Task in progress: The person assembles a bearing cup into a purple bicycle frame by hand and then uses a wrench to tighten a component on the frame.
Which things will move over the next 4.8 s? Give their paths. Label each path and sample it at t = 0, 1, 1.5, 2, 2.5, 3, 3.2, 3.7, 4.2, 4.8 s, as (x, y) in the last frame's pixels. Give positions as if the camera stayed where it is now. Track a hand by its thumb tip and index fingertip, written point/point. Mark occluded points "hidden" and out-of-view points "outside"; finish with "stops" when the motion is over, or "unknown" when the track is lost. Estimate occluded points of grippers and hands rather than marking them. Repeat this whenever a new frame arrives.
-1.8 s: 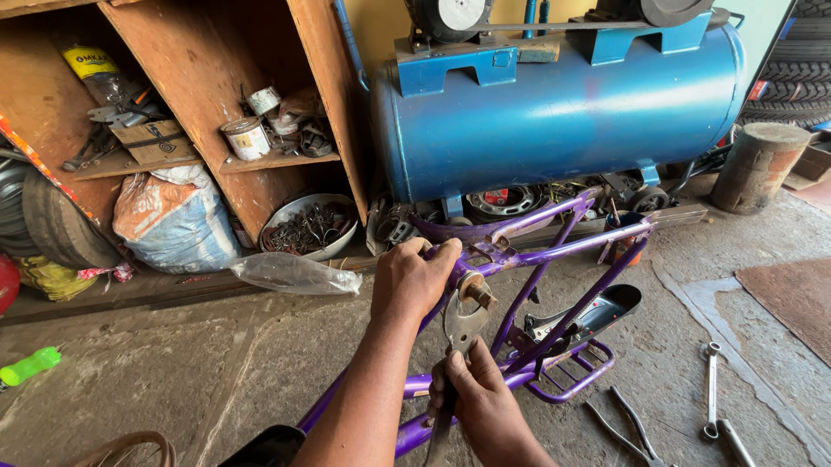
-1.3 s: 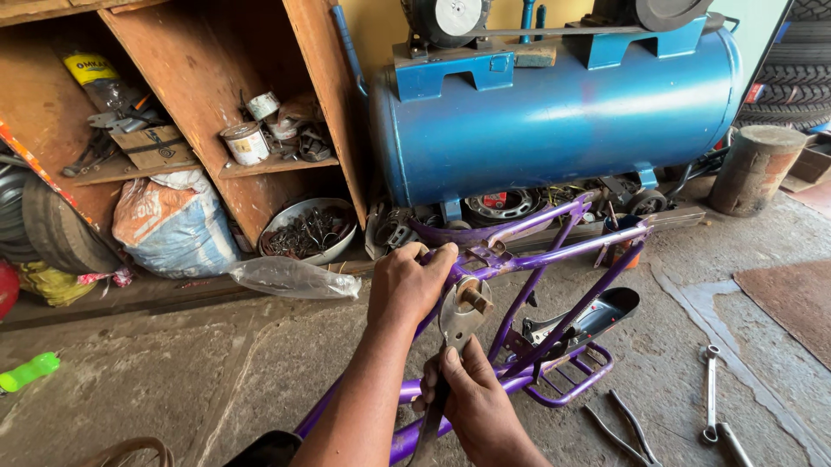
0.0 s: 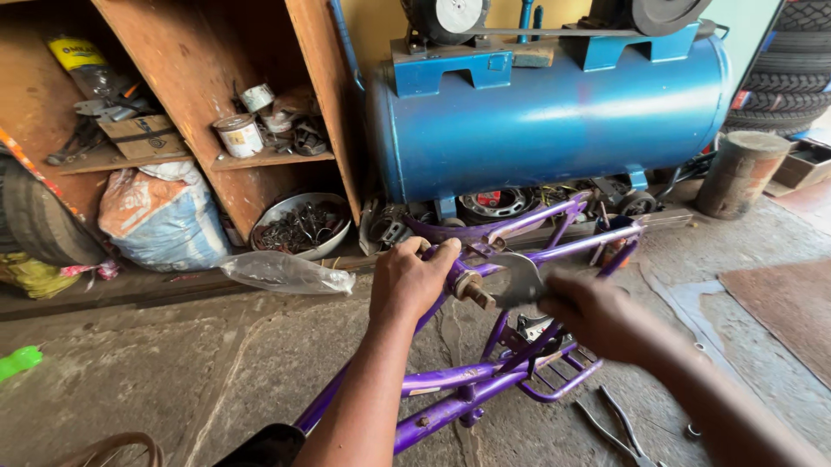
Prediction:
large flat double-ended wrench: (571, 301) (424, 370) (483, 357) (579, 221) (521, 364) (414, 369) (398, 364) (482, 359) (582, 209) (445, 399)
right hand: (539, 305)/(542, 308) (444, 340)/(422, 342) (474, 346)/(465, 343) (515, 257)/(510, 250) (513, 342)/(499, 359) (431, 345)/(410, 352) (421, 337)/(399, 344) (464, 335)/(458, 336) (532, 250)/(552, 245) (449, 389)/(427, 379)

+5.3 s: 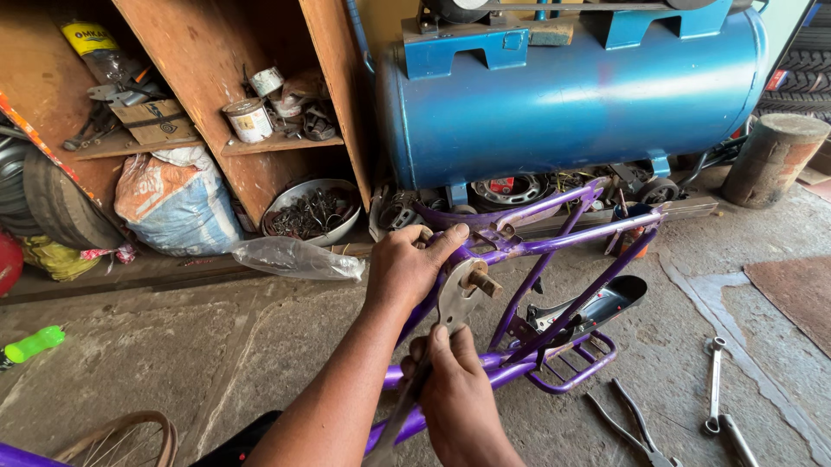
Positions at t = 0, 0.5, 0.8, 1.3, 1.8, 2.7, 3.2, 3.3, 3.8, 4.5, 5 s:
large flat double-ended wrench: (428, 353) (446, 362) (445, 359) (430, 350) (481, 343) (649, 229) (536, 137) (541, 133) (487, 135) (559, 267) (490, 349)
left hand: (466, 233)/(434, 260) (467, 231)/(437, 257) (467, 232)/(437, 256) (470, 231)/(439, 257) (469, 232)/(438, 258) (479, 235)/(443, 263) (483, 233)/(444, 263) (487, 237)/(444, 265) (479, 239)/(450, 262) (486, 241)/(438, 259) (475, 231)/(434, 249)
right hand: (438, 329)/(429, 336) (447, 336)/(448, 345) (447, 331)/(445, 338) (441, 320)/(432, 329) (467, 322)/(470, 326) (596, 246)/(575, 244) (510, 230)/(518, 224) (516, 229)/(515, 225) (490, 182)/(514, 179) (554, 240)/(544, 266) (486, 330)/(481, 351)

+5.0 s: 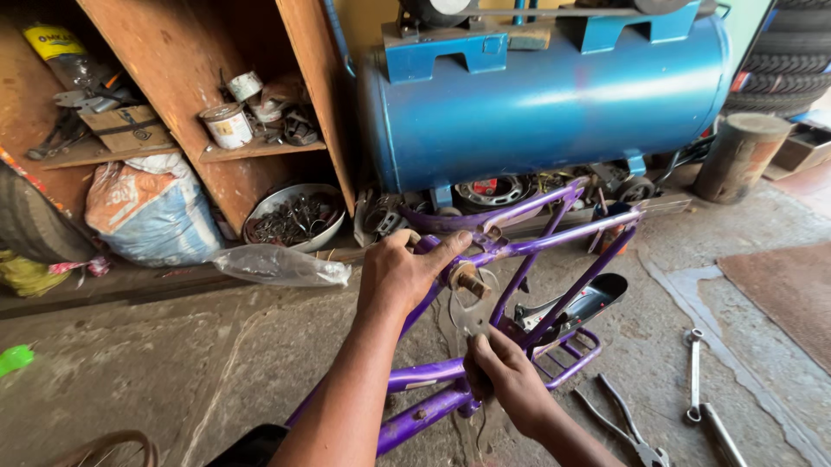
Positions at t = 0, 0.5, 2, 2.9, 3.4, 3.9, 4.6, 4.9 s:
large flat double-ended wrench: (483, 357) (496, 349) (413, 357) (397, 368) (444, 363) (482, 358) (456, 376) (437, 366)
right hand: (479, 338)/(474, 359) (480, 331)/(464, 339) (427, 352)/(413, 350) (425, 334)/(405, 339) (440, 344)/(434, 353) (460, 347)/(472, 326) (460, 347)/(448, 365) (449, 336)/(434, 352)

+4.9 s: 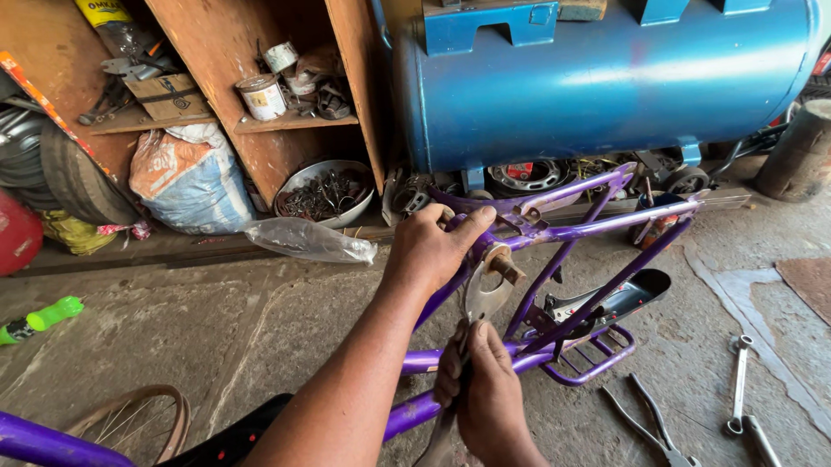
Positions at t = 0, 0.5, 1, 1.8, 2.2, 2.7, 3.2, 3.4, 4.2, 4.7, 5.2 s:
large flat double-ended wrench: (462, 357) (468, 354) (491, 349) (523, 449) hidden hidden hidden hidden hidden hidden hidden
left hand: (493, 213)/(460, 232) (494, 216)/(460, 233) (494, 219)/(460, 239) (495, 221)/(463, 246) (492, 218)/(461, 248) (490, 217)/(456, 237) (407, 286)/(376, 247) (191, 458)/(136, 415) outside outside outside
right hand: (477, 326)/(460, 341) (482, 320)/(468, 343) (491, 312)/(481, 335) (509, 434)/(515, 431) (532, 392)/(537, 392) (565, 226)/(546, 234) (447, 253)/(442, 270) (266, 323)/(271, 340) outside outside outside

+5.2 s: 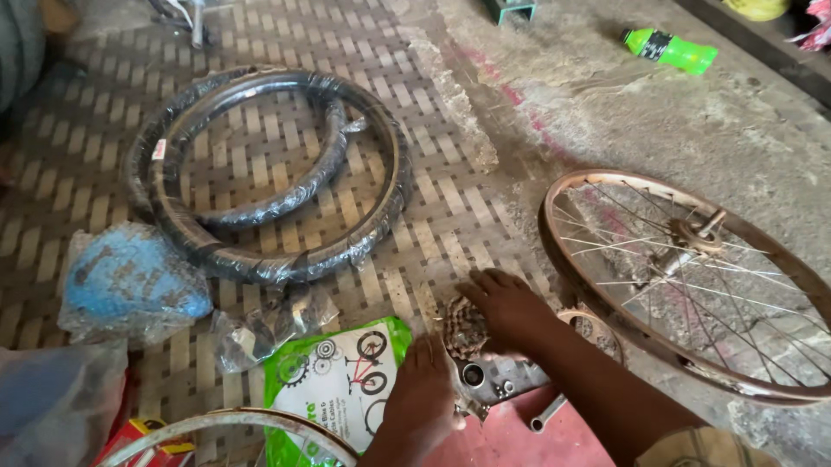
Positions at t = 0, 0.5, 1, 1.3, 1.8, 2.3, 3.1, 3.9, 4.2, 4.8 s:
rusty bicycle chain: (464, 327) (464, 325) outside outside stops
three-armed flat metal spanner: (461, 396) (462, 383) (463, 403) (457, 394) (335, 351) stops
handful of small bolts and nuts: hidden hidden hidden hidden (427, 368) (427, 368) (428, 367) (451, 364) (449, 374) (449, 372)
left hand: (458, 425)/(432, 341) (456, 394)/(429, 346) (459, 353)/(434, 339) (436, 368)/(433, 354) (437, 405)/(448, 397) (442, 403)/(443, 400) (430, 403)/(436, 394) (446, 345)/(456, 363) (448, 357)/(454, 365) (445, 355)/(454, 372)
right hand: (489, 354)/(456, 285) (485, 327)/(471, 298) outside/(569, 451) (512, 402)/(516, 389) (486, 392)/(497, 378) (492, 385)/(493, 382) (475, 385)/(485, 382) (480, 355)/(475, 353) (473, 347)/(464, 341) (478, 351)/(473, 347)

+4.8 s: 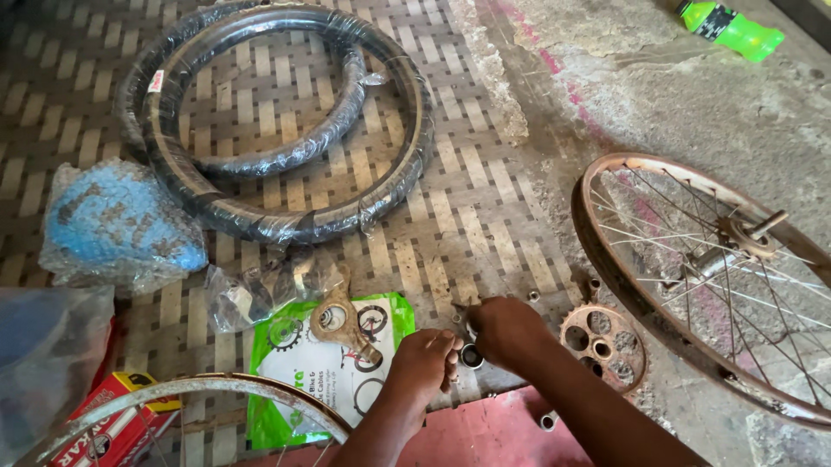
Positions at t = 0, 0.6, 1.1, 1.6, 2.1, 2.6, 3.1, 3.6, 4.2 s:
dark round steel bearing cup: (471, 357) (471, 357) (471, 357) (471, 357) (471, 357) (471, 357) (471, 357) (477, 357) outside
handful of small bolts and nuts: (453, 353) (451, 332) (459, 323) (450, 337) (456, 349) (453, 345) (440, 348) (439, 349) (545, 458)
left hand: (450, 334)/(458, 353) (453, 329)/(454, 338) (457, 328)/(456, 317) (450, 317)/(443, 338) (459, 327)/(464, 343) (446, 321)/(458, 339) (432, 329)/(444, 344) (431, 340)/(444, 349) (532, 363)/(565, 420)
right hand: (484, 334)/(479, 329) (497, 311)/(485, 308) (529, 305)/(519, 302) (518, 325)/(515, 329) (510, 319)/(503, 314) (489, 322)/(485, 317) (488, 387)/(485, 386) (483, 372)/(476, 356) (600, 443)/(606, 404)

